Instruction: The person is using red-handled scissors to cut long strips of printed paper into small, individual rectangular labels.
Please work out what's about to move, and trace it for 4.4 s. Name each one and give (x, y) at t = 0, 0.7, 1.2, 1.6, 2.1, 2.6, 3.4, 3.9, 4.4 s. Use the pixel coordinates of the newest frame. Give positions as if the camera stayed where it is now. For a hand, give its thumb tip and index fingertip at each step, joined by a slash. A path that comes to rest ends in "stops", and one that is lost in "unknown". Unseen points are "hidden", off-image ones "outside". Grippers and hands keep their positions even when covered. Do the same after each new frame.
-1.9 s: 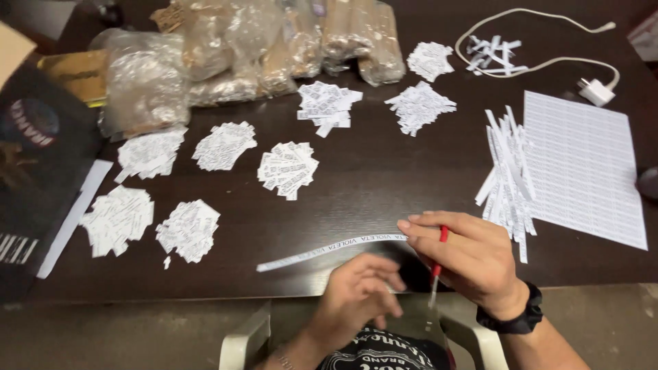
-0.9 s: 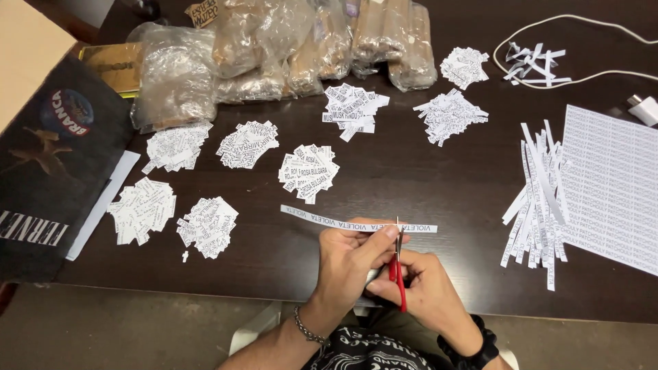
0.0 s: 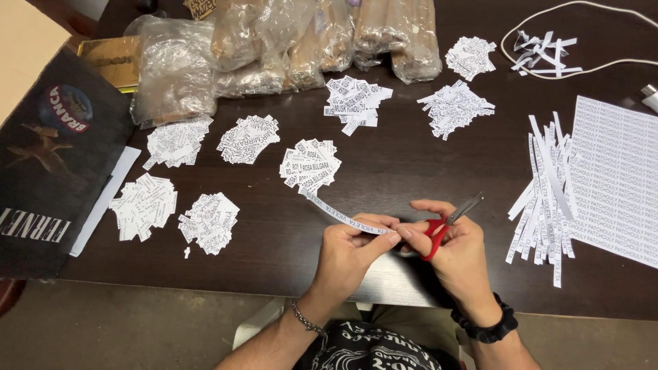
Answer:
red-handled scissors: (444, 226) (407, 261) (407, 257) (455, 231) (410, 264) (406, 256) (423, 263) (414, 261) (507, 292)
printed paper strip: (347, 220) (358, 206) (373, 223) (365, 228) (376, 206) (373, 222) (392, 207) (414, 225) (418, 240)
left hand: (397, 235)/(396, 234) (378, 200)/(383, 201) (396, 218)/(397, 222) (402, 227)/(407, 229) (388, 203)/(392, 203) (399, 218)/(400, 224) (385, 209)/(390, 210) (407, 224)/(410, 234) (440, 250)/(389, 258)
right hand: (402, 231)/(402, 228) (383, 281)/(380, 265) (380, 271)/(379, 264) (410, 232)/(414, 235) (385, 281)/(381, 267) (379, 265)/(380, 274) (395, 274)/(392, 258) (385, 273)/(382, 273) (489, 298)/(468, 291)

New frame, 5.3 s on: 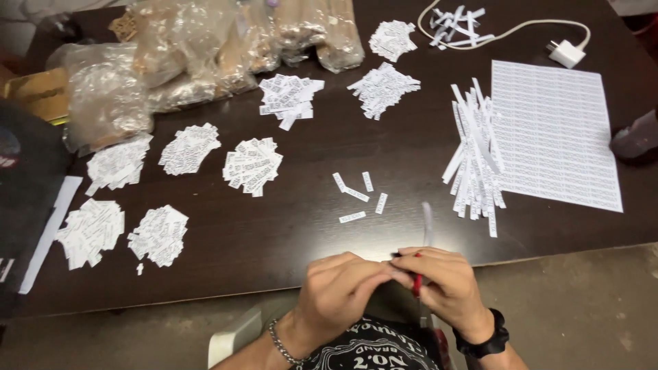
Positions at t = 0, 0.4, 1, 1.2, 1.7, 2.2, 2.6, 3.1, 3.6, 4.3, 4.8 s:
red-handled scissors: (418, 286) (440, 277) (450, 218) (382, 255) (368, 254) (380, 244) (368, 259) (364, 253) (399, 222) (359, 253) (380, 234)
printed paper strip: (425, 242) (353, 245) (296, 227) (297, 217) (308, 224) (291, 224) (294, 219) (308, 226) (296, 229) (310, 209) (305, 220)
left hand: (388, 271)/(387, 272) (265, 237)/(238, 227) (324, 210)/(335, 223) (327, 201)/(335, 203) (345, 215)/(344, 224) (332, 214)/(333, 225) (335, 208)/(336, 215) (345, 215)/(346, 224) (346, 217)/(350, 219) (331, 204)/(337, 206) (340, 212)/(346, 214)
right hand: (390, 279)/(394, 262) (395, 257)/(401, 253) (398, 218)/(399, 217) (357, 282)/(355, 263) (343, 277)/(344, 264) (354, 260)/(354, 262) (346, 286)/(346, 275) (341, 274)/(342, 269) (359, 232)/(358, 230) (337, 278)/(333, 262) (352, 237)/(350, 235)

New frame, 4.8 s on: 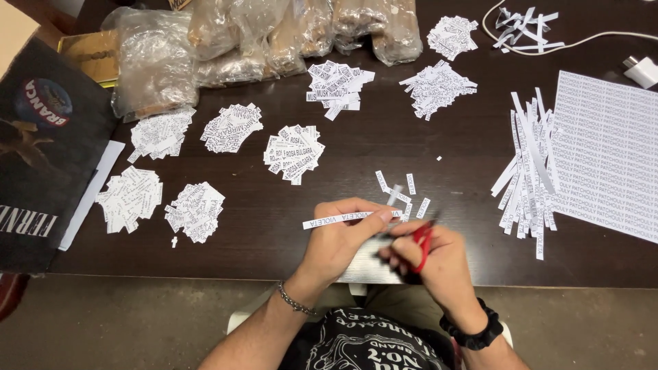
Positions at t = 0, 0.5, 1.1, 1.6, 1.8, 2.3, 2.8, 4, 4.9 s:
red-handled scissors: (424, 241) (440, 238) (399, 248) (445, 222) (447, 220) (478, 220) (485, 220) (425, 246) (516, 306)
printed paper strip: (352, 217) (357, 199) (365, 214) (369, 220) (370, 223) (396, 214) (398, 210) (384, 199) hidden
left hand: (391, 214)/(395, 216) (370, 197)/(375, 197) (387, 211)/(392, 216) (394, 221)/(395, 218) (397, 224)/(395, 220) (386, 221)/(372, 219) (387, 211)/(388, 208) (390, 204)/(385, 214) (480, 220)/(502, 189)
right hand: (394, 240)/(391, 237) (410, 240)/(403, 230) (372, 260)/(369, 257) (403, 225)/(411, 213) (402, 226)/(416, 203) (431, 219)/(446, 207) (434, 219)/(441, 218) (403, 260)/(396, 267) (520, 327)/(474, 320)

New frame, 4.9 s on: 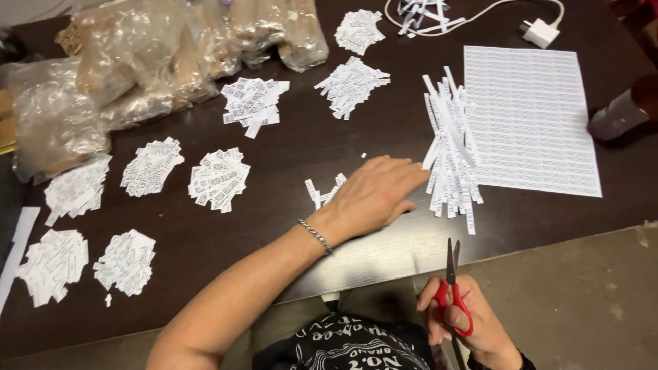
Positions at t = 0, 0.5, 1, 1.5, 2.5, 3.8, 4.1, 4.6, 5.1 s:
red-handled scissors: (451, 288) (468, 284) (479, 291) (437, 243) (370, 207) (323, 258) (323, 251) (328, 243) (366, 210)
printed paper strip: (454, 128) (454, 128) (460, 125) (403, 203) (275, 236) (250, 219) (261, 224) (252, 226) (259, 236)
left hand: (411, 208)/(423, 175) (429, 183)/(426, 170) (472, 149)/(470, 163) (378, 273)/(391, 267) (302, 241)/(304, 238) (277, 214)/(285, 223) (289, 220)/(302, 221) (291, 221)/(304, 230) (288, 231)/(293, 223)
right hand: (452, 310)/(420, 310) (464, 302)/(431, 303) (474, 309)/(440, 308) (398, 247)/(394, 232) (322, 212)/(333, 208) (300, 282)/(302, 269) (300, 273)/(301, 264) (304, 255)/(306, 256) (323, 219)/(333, 208)

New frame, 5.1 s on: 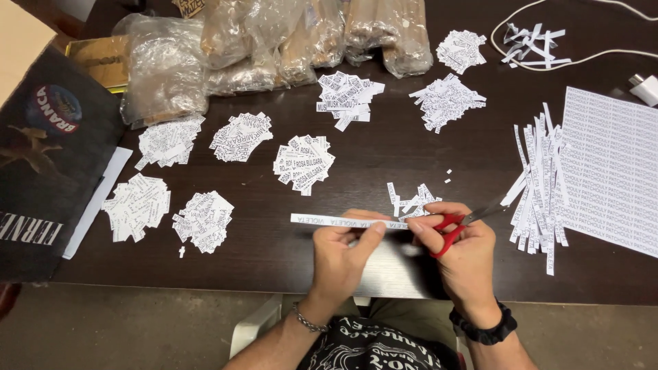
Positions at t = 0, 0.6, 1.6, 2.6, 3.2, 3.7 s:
red-handled scissors: (460, 223) (396, 253) (451, 232) (454, 227) (399, 260) (407, 259)
printed paper strip: (352, 223) (358, 216) (361, 212) (379, 230) (404, 219) (390, 214)
left hand: (384, 225)/(388, 218) (389, 216)/(394, 234) (369, 210)/(378, 206) (400, 231)/(404, 226) (391, 221)/(395, 226) (395, 217)/(398, 229)
right hand: (413, 222)/(421, 213) (370, 266)/(367, 263) (415, 235)/(410, 225) (409, 226)/(418, 214) (373, 276)/(371, 265) (391, 276)/(379, 281)

